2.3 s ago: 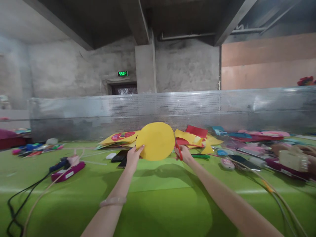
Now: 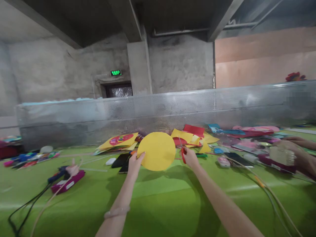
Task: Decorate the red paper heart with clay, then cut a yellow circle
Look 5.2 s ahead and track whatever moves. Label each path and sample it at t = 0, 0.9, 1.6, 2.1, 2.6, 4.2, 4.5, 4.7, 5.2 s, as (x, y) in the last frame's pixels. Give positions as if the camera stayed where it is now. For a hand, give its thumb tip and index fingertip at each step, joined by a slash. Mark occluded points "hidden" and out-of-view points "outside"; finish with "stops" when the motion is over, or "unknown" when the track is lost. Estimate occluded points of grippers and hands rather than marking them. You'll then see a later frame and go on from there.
yellow paper circle: (157, 151) (158, 158) (156, 153) stops
red-handled scissors: (182, 151) (181, 154) (180, 156) (180, 155) (181, 154) (179, 157) stops
right hand: (181, 152)/(182, 154) (178, 153)/(179, 155) (177, 157)/(179, 159) (178, 155)/(181, 158) (177, 155)/(179, 158) (175, 157)/(175, 159) stops

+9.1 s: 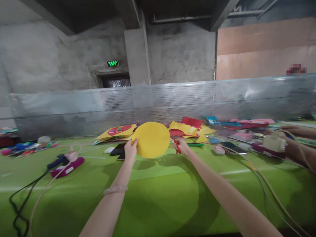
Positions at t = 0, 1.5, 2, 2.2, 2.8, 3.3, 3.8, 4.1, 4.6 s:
yellow paper circle: (151, 140) (162, 160) (162, 160) (162, 160) (156, 146) (152, 140) stops
right hand: (173, 144)/(174, 146) (174, 142)/(174, 142) (176, 143)/(176, 144) (176, 143)/(177, 146) (177, 140)/(178, 142) (173, 143)/(175, 145) stops

